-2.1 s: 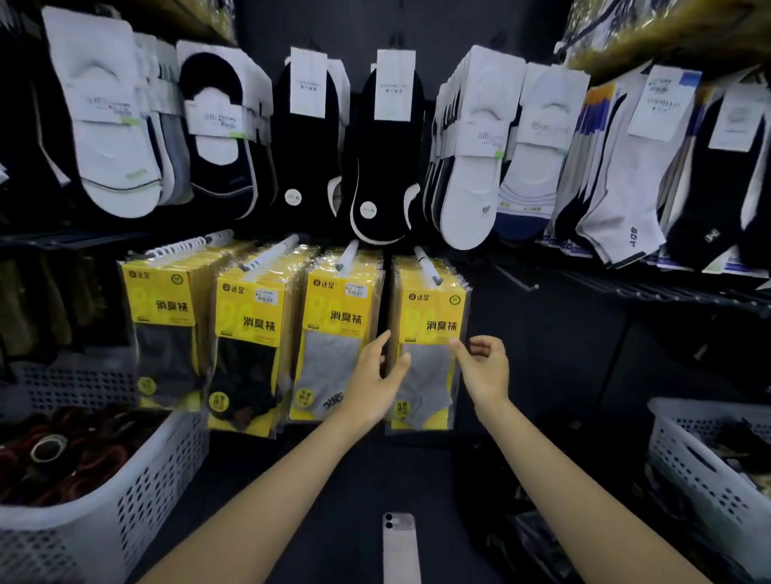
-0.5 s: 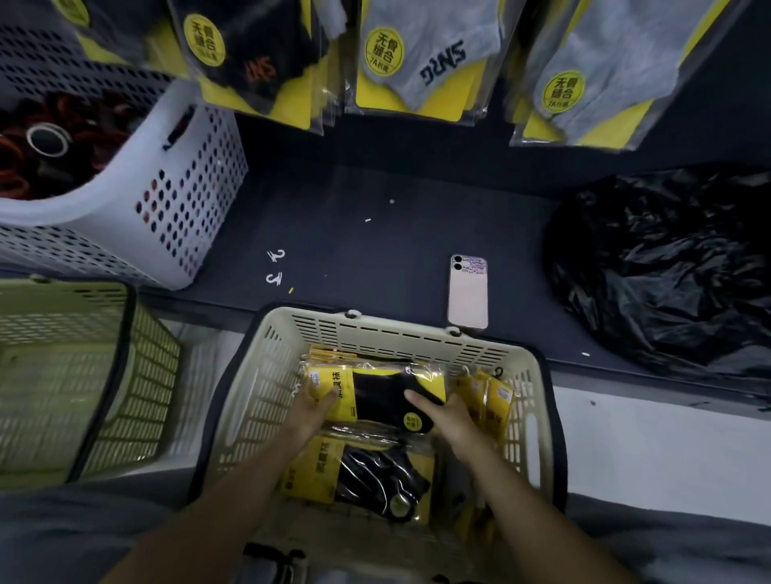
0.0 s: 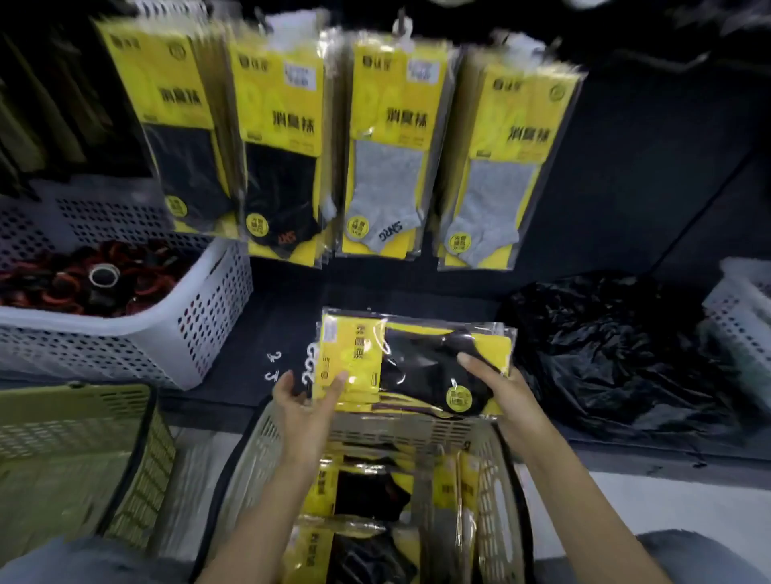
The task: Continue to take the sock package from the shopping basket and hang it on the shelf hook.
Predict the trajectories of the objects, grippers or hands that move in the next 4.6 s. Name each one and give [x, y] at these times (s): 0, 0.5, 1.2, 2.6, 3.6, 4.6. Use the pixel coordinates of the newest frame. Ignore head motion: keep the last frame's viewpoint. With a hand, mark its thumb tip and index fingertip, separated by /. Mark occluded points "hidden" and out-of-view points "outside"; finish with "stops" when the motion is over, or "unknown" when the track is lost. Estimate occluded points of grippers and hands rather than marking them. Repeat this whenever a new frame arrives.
yellow pack of plain black socks: [413, 365] [421, 275] [467, 260] [383, 172] stops
yellow pack of black socks with red logo: [410, 397] [379, 285] [386, 253] [437, 236] [504, 186] [501, 170]
yellow pack of plain black socks: hidden [342, 266] [343, 208] hidden [422, 198] [625, 199]
left hand: [345, 374]/[297, 366] [387, 249]/[374, 236] [390, 149]/[384, 166] [429, 113]/[421, 134] [427, 90]/[405, 149] [644, 129]/[597, 95]
right hand: [455, 360]/[453, 350] [501, 289]/[519, 272] [521, 157]/[516, 143] [494, 139]/[486, 151] [560, 141]/[572, 142] [693, 90]/[683, 85]

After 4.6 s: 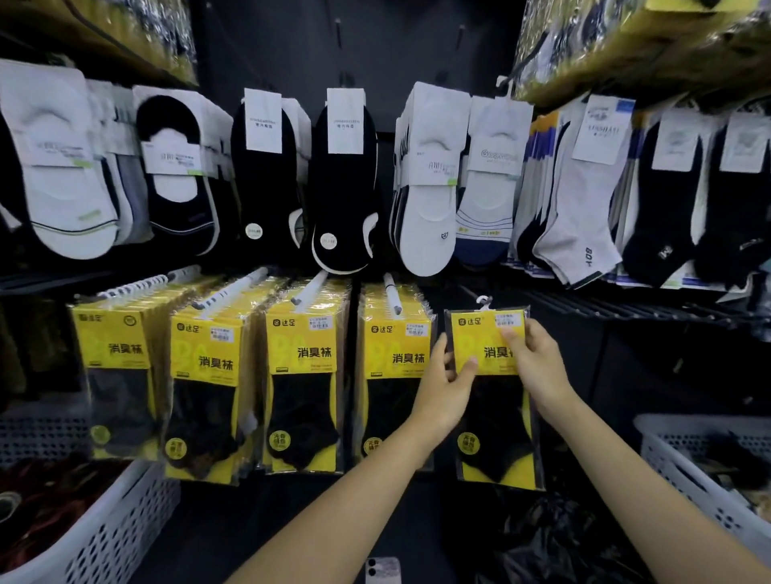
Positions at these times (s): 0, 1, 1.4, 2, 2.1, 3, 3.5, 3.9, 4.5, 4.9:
yellow pack of plain black socks: [494, 397] [472, 368] [472, 368] [472, 368] [472, 368] [472, 368] [472, 368] hidden hidden hidden
yellow pack of black socks with red logo: hidden outside outside outside outside [378, 560] [507, 459] [484, 405] [489, 338] [489, 338]
yellow pack of black socks with red logo: hidden hidden hidden hidden hidden [343, 519] [402, 459] [390, 438] [415, 452] [478, 438]
right hand: [504, 326]/[497, 323] outside outside outside outside [421, 432]/[423, 420] [529, 384]/[524, 389] [496, 344]/[494, 345] [451, 381]/[438, 383] [506, 371]/[507, 379]

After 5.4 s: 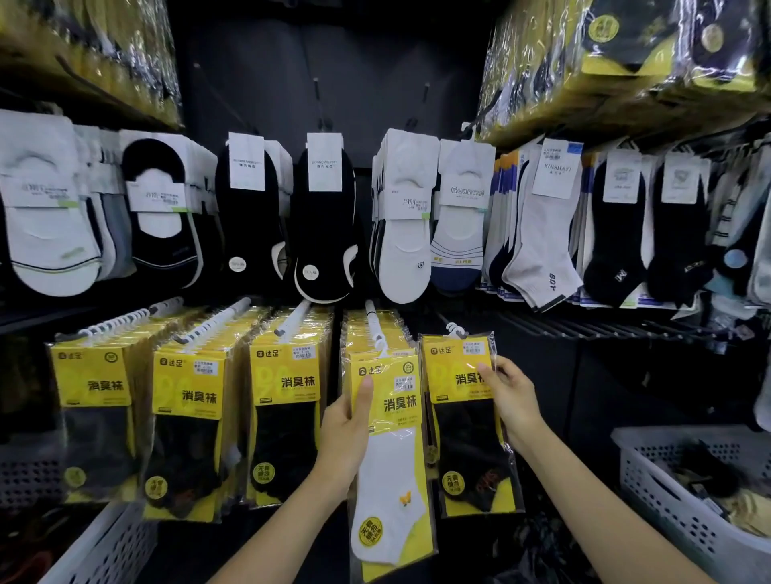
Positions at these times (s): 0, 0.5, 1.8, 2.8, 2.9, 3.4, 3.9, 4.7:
yellow pack of black socks with red logo: [471, 424] [463, 395] hidden hidden hidden hidden hidden hidden
yellow pack of white socks with butterfly: [390, 464] [400, 480] [459, 414] hidden hidden hidden hidden hidden
yellow pack of black socks with red logo: hidden hidden [404, 453] [477, 431] [465, 417] [473, 431] stops
left hand: [370, 379]/[388, 383] [398, 387]/[405, 387] [394, 383]/[400, 404] [462, 395]/[438, 371] [454, 401]/[424, 379] outside outside outside
right hand: [478, 364]/[473, 362] [480, 386]/[476, 394] [490, 381]/[491, 387] [485, 369]/[482, 379] [480, 373]/[482, 378] outside outside outside

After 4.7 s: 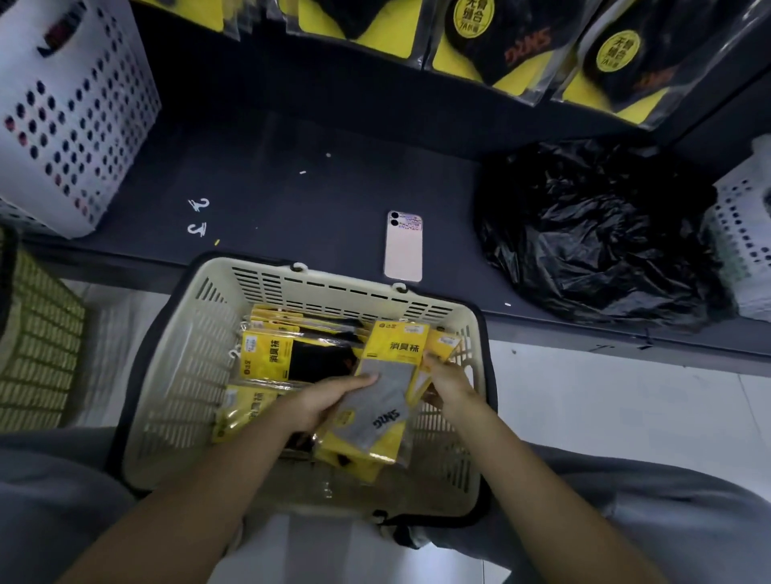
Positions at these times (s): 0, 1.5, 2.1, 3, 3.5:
yellow pack of grey socks with green logo: [379, 391] outside outside outside hidden
yellow pack of plain black socks: hidden outside outside [483, 27] [501, 50]
left hand: [380, 381]/[380, 398] outside outside outside outside
right hand: [421, 353]/[412, 364] outside outside outside outside

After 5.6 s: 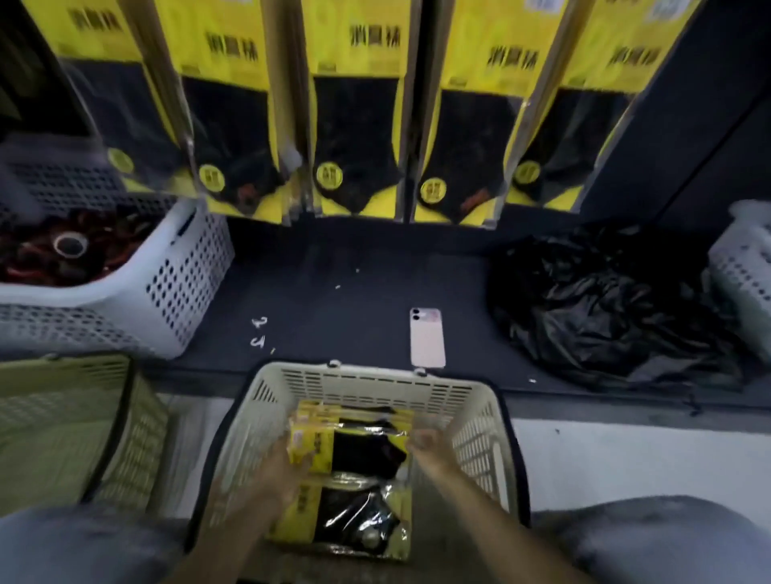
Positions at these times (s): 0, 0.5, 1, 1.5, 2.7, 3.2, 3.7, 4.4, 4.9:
yellow pack of plain black socks: [343, 515] [340, 514] [337, 509] [379, 380] [650, 188] [639, 126] [617, 105] [646, 15] hidden
yellow pack of black socks with yellow logo: hidden hidden hidden hidden hidden hidden [461, 79] [477, 175] [485, 186]
right hand: [405, 442]/[407, 440] [378, 516]/[398, 505] [363, 494]/[387, 499] [421, 373]/[424, 365] [700, 101]/[673, 100] [685, 40]/[670, 44] [673, 62]/[667, 86] [748, 27]/[750, 19] [670, 29]/[675, 44]

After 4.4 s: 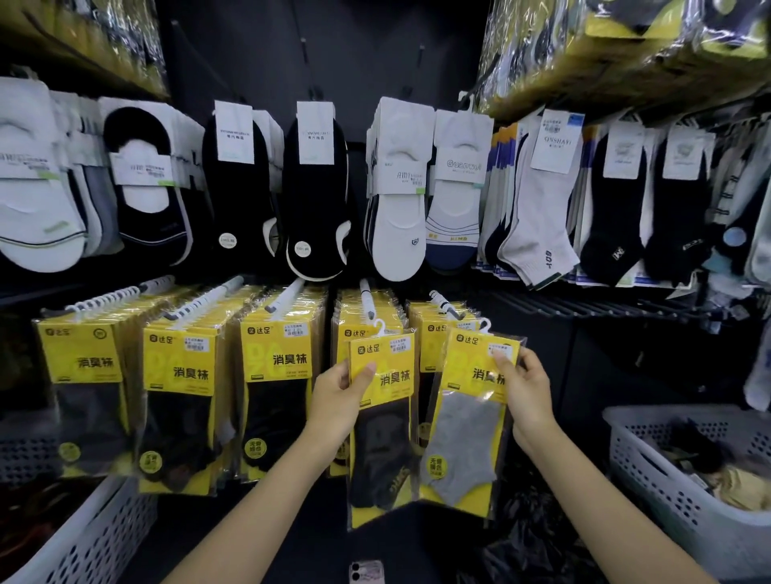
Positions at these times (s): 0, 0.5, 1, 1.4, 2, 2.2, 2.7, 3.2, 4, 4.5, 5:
yellow pack of plain grey socks: [470, 421] [455, 396] [449, 335] [449, 335] hidden hidden hidden hidden hidden hidden hidden
yellow pack of black socks with yellow logo: [383, 425] [390, 433] [438, 437] [473, 404] [463, 383] stops
yellow pack of black socks with red logo: outside outside outside outside outside outside outside outside [297, 563] [332, 509] [432, 467]
left hand: [372, 359]/[379, 354] [380, 360]/[387, 355] [436, 367]/[441, 360] [460, 362]/[435, 344] [371, 474]/[357, 451] outside outside outside [239, 571]/[264, 549] [346, 460]/[329, 434] [347, 376]/[366, 384]
right hand: [497, 349]/[496, 345] [467, 342]/[475, 346] [461, 370]/[458, 367] [484, 342]/[486, 341] [454, 436]/[467, 435] outside outside outside [367, 562]/[356, 547] [380, 442]/[388, 414] [461, 390]/[455, 379]

